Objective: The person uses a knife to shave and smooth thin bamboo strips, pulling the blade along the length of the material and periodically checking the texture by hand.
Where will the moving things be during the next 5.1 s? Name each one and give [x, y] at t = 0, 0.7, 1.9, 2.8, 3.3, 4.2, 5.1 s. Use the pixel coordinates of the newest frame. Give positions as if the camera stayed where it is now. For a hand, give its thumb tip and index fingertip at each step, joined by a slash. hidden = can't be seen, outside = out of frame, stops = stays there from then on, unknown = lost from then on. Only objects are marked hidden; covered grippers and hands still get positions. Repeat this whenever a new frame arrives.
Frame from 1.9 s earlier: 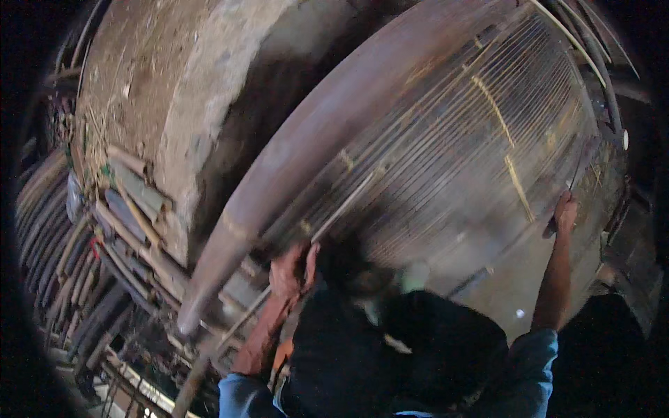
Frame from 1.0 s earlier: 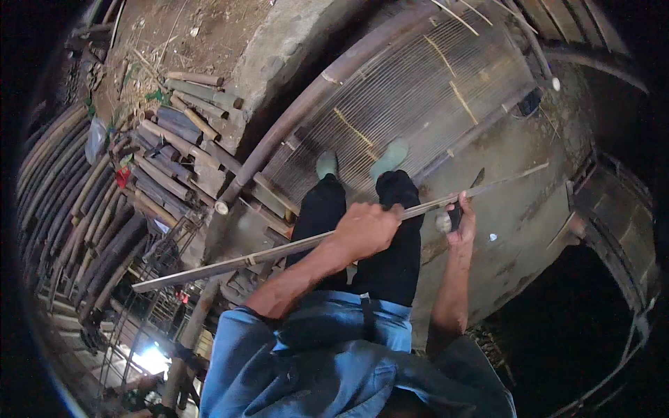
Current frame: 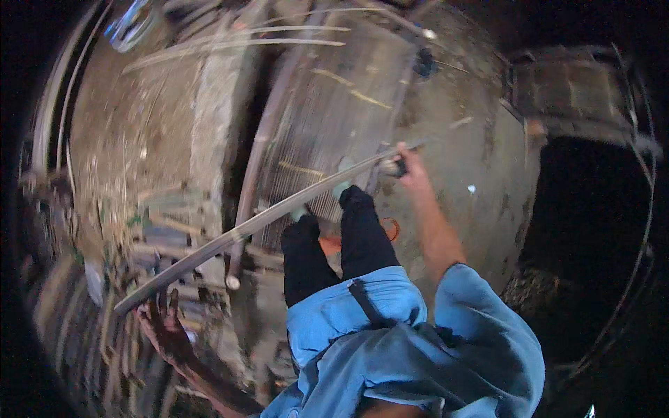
large knife with black handle: [402, 162] [424, 233] [488, 178] [527, 210] [519, 178] [585, 195] [631, 201]
long flat bamboo slat: [298, 199] [508, 89] [591, 75] [610, 140] [605, 156] [619, 179] [614, 189]
right hand: [400, 143]/[401, 147] [422, 216]/[419, 220] [483, 172]/[469, 164] [523, 190]/[523, 190] [518, 169]/[509, 167] [571, 216]/[584, 203] [612, 235]/[627, 218]

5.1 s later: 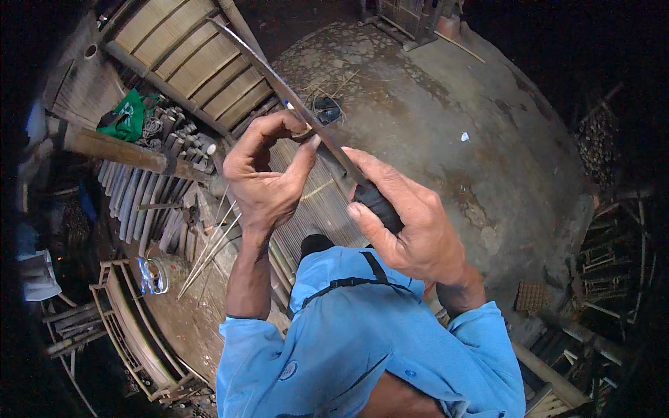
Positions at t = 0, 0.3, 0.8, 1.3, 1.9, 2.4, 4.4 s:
large knife with black handle: [322, 134] [328, 133] [340, 123] [362, 103] [362, 125] [378, 71] [82, 94]
long flat bamboo slat: [322, 152] [327, 150] [340, 143] [345, 110] [335, 111] [322, 80] hidden
left hand: [311, 143]/[297, 122] [315, 142]/[301, 121] [328, 133]/[315, 111] outside [350, 32]/[349, 37] [328, 14]/[321, 4] unknown
right hand: [356, 212]/[354, 151] [360, 210]/[356, 154] [374, 203]/[371, 150] [388, 161]/[394, 134] [361, 160]/[364, 145] [379, 120]/[382, 102] [91, 115]/[107, 95]

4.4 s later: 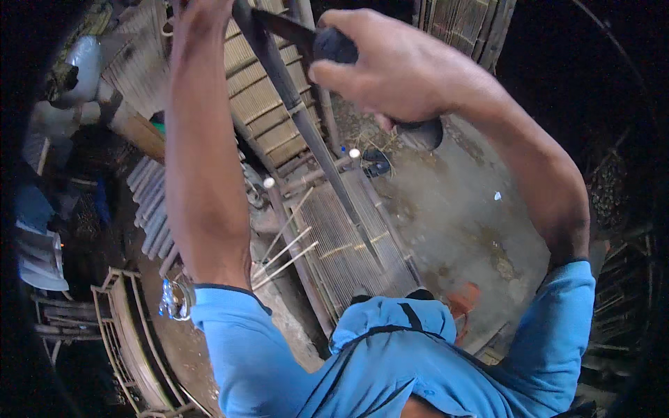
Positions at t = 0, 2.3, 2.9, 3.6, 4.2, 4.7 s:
large knife with black handle: [303, 36] [357, 223] [360, 219] [367, 262] [358, 249] [332, 230]
long flat bamboo slat: hidden [295, 154] [317, 176] [296, 201] [311, 210] [330, 211]
right hand: [325, 75]/[339, 67] [359, 238]/[365, 242] [365, 232]/[373, 221] [367, 268]/[379, 273] [354, 255]/[365, 251] [349, 256]/[353, 236]

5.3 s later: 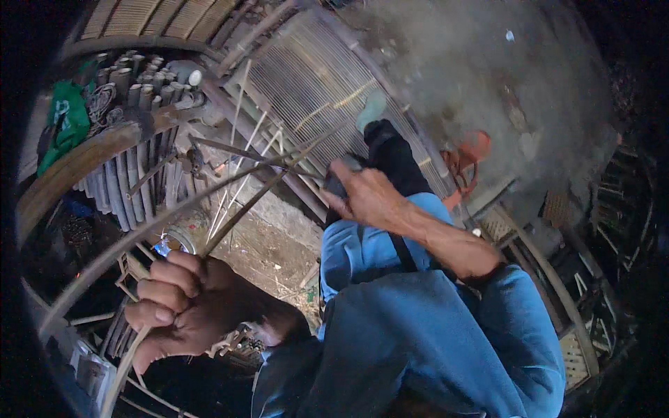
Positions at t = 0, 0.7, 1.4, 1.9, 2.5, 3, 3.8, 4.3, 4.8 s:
large knife with black handle: [296, 170] [354, 137] [301, 141] [331, 105] [391, 84] [402, 84] [372, 106] [379, 50] [388, 44]
long flat bamboo slat: [246, 208] [210, 193] [248, 159] [282, 147] [291, 147] [385, 132] [395, 136] [387, 133] [383, 136]
left hand: [147, 371]/[166, 319] [96, 363]/[110, 329] [118, 364]/[138, 315] [110, 379]/[130, 322] [104, 364]/[120, 346] [311, 318]/[324, 313] [374, 190]/[394, 196] [365, 214]/[386, 225] [356, 264]/[376, 266]
right hand: [330, 199]/[337, 174] [350, 147]/[366, 138] [364, 181]/[369, 143] [383, 138]/[392, 117] [429, 120]/[437, 96] [463, 109]/[468, 94] [429, 132]/[425, 109] [423, 97]/[420, 86] [436, 78]/[429, 63]

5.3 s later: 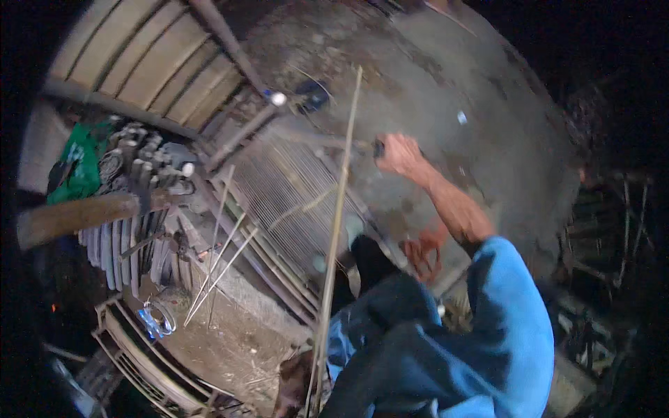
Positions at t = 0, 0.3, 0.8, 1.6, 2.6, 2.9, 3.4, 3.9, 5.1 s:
large knife with black handle: [340, 143] [328, 138] [336, 138] [391, 84] [364, 164] [318, 197] [308, 208] [331, 221] [318, 223]
long flat bamboo slat: [337, 225] [319, 222] [315, 216] [314, 215] [288, 214] [314, 241] [312, 292] [273, 276] [218, 279]
thin bamboo offcut strips: hidden hidden hidden hidden hidden hidden [292, 315] [292, 315] [339, 253]
left hand: [306, 359]/[317, 357] [295, 359]/[308, 363] [291, 356]/[297, 364] [276, 374]/[276, 382] [291, 265]/[309, 261] [313, 261]/[320, 257] [318, 346]/[313, 344] [290, 339]/[290, 341] [273, 319]/[275, 323]
right hand: [383, 140]/[385, 133] [372, 155]/[372, 148] [377, 156]/[378, 147] [399, 97]/[410, 89] [350, 180]/[356, 179] [303, 226]/[311, 223] [305, 211]/[313, 209] [350, 230]/[357, 224] [364, 227]/[369, 226]

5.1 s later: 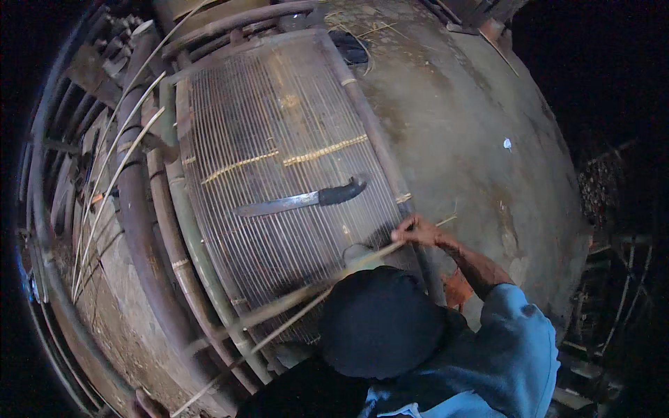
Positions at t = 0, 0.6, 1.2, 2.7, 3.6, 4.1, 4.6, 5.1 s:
large knife with black handle: [305, 199] [305, 199] [305, 199] [278, 223] [277, 244] [269, 253] [268, 236] [278, 234]
long flat bamboo slat: [44, 225] [40, 221] [35, 216] [278, 325] [276, 314] [277, 322] [280, 311] [281, 308]
thin bamboo offcut strips: [334, 279] [349, 45] [514, 44] hidden hidden hidden hidden hidden
right hand: [392, 237]/[399, 241] [447, 156]/[441, 178] [496, 88]/[495, 92] [234, 234]/[234, 227] [218, 248]/[220, 246] [227, 272]/[229, 265] [225, 245]/[226, 241] [230, 246]/[233, 243]

